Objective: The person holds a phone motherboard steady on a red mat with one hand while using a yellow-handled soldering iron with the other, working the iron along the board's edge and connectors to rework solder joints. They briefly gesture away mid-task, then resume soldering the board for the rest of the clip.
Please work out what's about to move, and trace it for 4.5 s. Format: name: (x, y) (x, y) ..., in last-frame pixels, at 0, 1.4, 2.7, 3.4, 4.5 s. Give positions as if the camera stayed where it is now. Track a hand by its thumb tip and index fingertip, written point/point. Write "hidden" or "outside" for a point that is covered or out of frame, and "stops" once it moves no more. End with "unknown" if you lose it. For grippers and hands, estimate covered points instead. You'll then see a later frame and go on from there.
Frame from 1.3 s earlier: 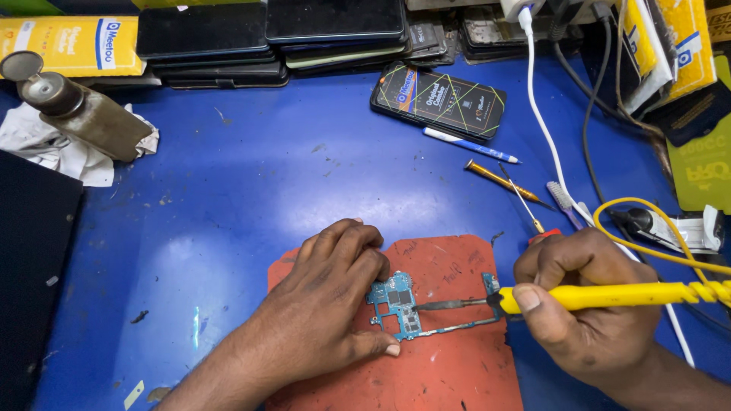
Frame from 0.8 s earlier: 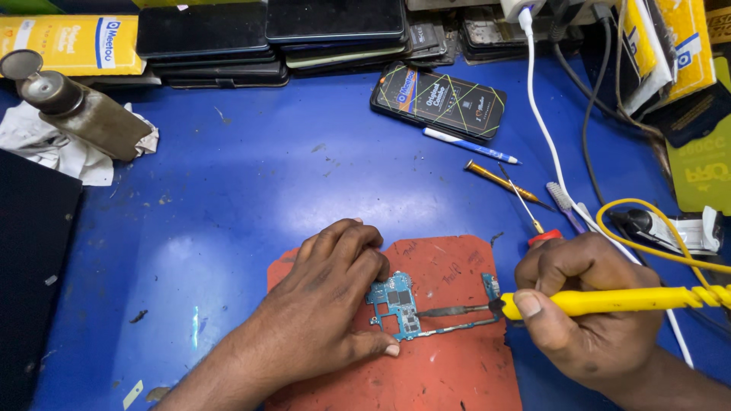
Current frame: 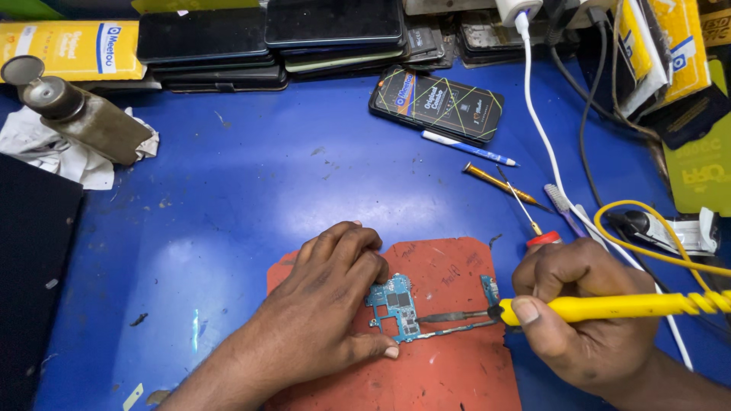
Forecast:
right hand: (522, 294)/(545, 292) (511, 307)/(536, 299) (512, 305)/(537, 297) stops

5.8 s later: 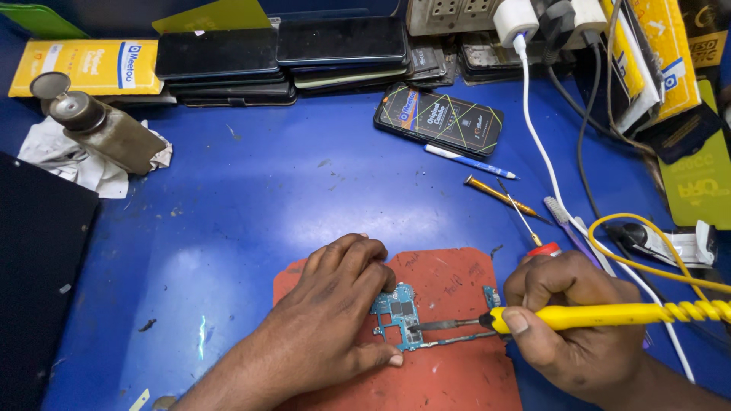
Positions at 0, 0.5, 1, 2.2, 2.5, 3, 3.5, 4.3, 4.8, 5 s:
yellow-handled soldering iron: (568, 316) (570, 309) (568, 285) (570, 288) (574, 288) (575, 291) (573, 304) (561, 309) (572, 302) (574, 303)
blue phone motherboard: (403, 316) (405, 314) (414, 318) (425, 327) stops
left hand: (396, 366)/(386, 287) (396, 361)/(392, 284) (371, 334)/(404, 281) (385, 333)/(417, 304) (382, 335)/(415, 302) (385, 334)/(417, 301) (380, 334)/(412, 306) stops
right hand: (511, 308)/(534, 301) (518, 299)/(540, 293) (524, 283)/(544, 276) (532, 285)/(552, 276) (534, 287)/(555, 278) (536, 287)/(558, 278) (536, 300)/(552, 291) (512, 308)/(534, 300) (528, 298)/(549, 291) (531, 294)/(554, 293)

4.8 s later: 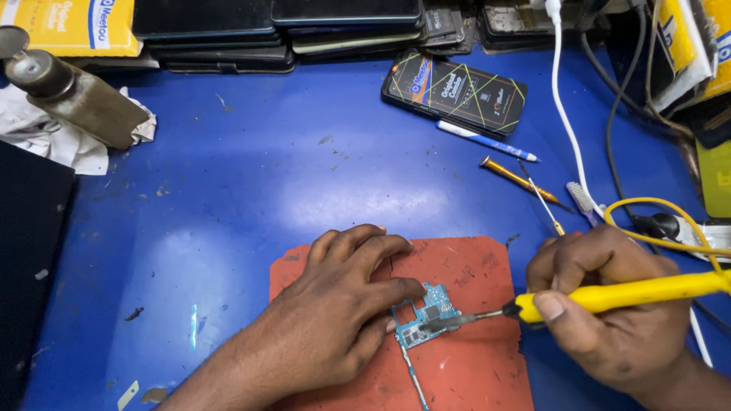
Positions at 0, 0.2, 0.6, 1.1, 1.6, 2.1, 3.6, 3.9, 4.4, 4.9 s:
yellow-handled soldering iron: (594, 299) (596, 300) (595, 301) (585, 310) (587, 309) (588, 310) (587, 326) (588, 326) (586, 330) (586, 336)
right hand: (545, 293)/(568, 286) (549, 289)/(574, 288) (547, 291)/(572, 286) (534, 302)/(555, 294) (536, 302)/(559, 295) (538, 302)/(559, 294) (535, 316)/(558, 306) (536, 319)/(559, 308) (533, 323)/(556, 315) (528, 326)/(554, 319)

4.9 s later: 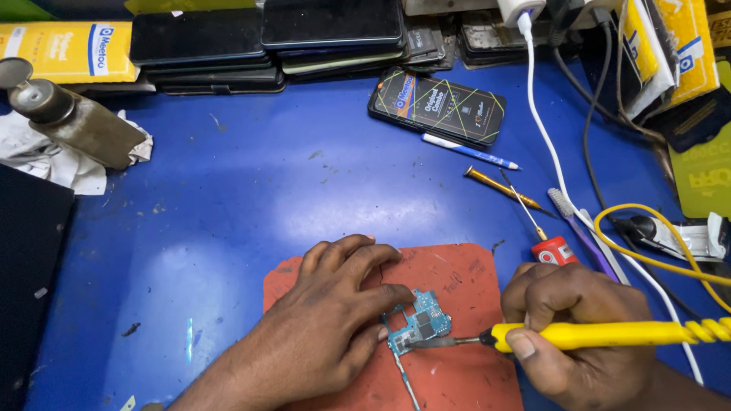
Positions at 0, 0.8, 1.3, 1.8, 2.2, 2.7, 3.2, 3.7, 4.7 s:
yellow-handled soldering iron: (570, 336) (571, 333) (569, 331) (571, 324) (575, 324) (578, 323) (577, 324) (580, 331) (581, 325)
right hand: (515, 328)/(539, 321) (514, 328)/(540, 320) (513, 322)/(538, 317) (517, 317)/(539, 306) (529, 314)/(549, 308) (526, 310)/(548, 305) (522, 313)/(542, 307) (530, 316)/(554, 314) (530, 311)/(552, 309)

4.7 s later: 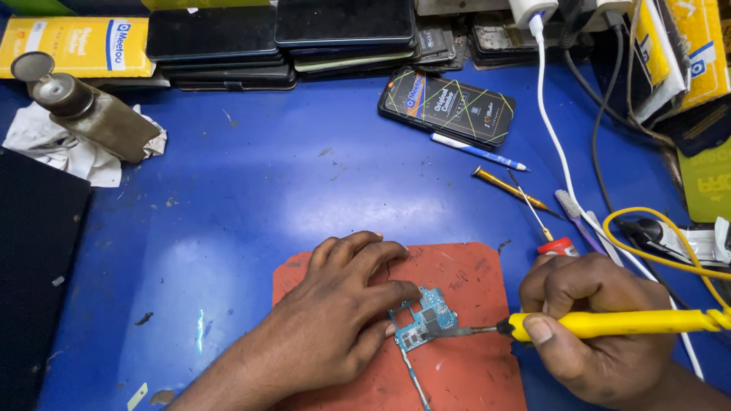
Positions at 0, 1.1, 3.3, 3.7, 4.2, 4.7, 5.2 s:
yellow-handled soldering iron: (586, 325) (579, 326) (545, 278) (588, 317) (583, 317) (565, 306) (565, 315)
blue phone motherboard: (426, 321) (425, 321) (443, 295) (431, 317) (429, 319) (428, 313) (424, 319)
left hand: (383, 328)/(412, 297) (384, 329)/(412, 300) (417, 304)/(432, 279) (389, 328)/(418, 296) (386, 330)/(416, 298) (217, 222)/(193, 75) (397, 341)/(427, 298)
right hand: (535, 311)/(557, 309) (526, 315)/(547, 316) (529, 248)/(543, 248) (541, 302)/(561, 296) (532, 304)/(551, 299) (525, 296)/(543, 292) (508, 312)/(530, 307)

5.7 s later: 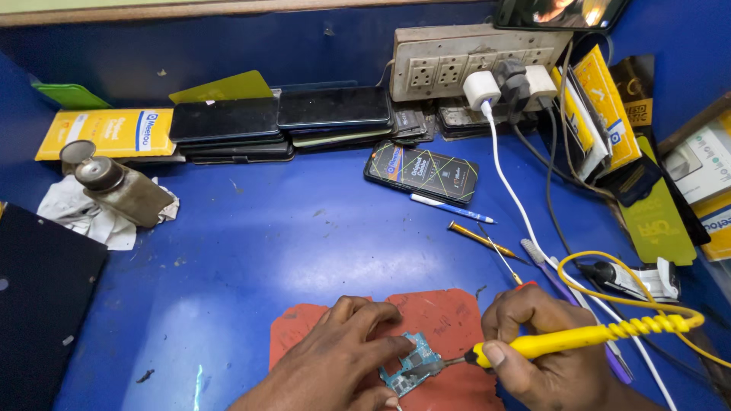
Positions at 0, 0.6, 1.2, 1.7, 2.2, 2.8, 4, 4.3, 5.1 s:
yellow-handled soldering iron: (537, 345) (542, 349) (551, 350) (556, 350) (555, 357) (556, 352) stops
left hand: (377, 407)/(404, 354) (380, 404)/(404, 350) (382, 402)/(408, 351) (391, 405)/(412, 350) (393, 401)/(402, 354) (393, 408)/(392, 366) (389, 389)/(393, 356) stops
right hand: (489, 345)/(510, 342) (496, 346)/(513, 341) (505, 345)/(523, 339) (510, 344)/(527, 341) (509, 349)/(528, 349) (511, 346)/(532, 341) (511, 341)/(529, 338) stops

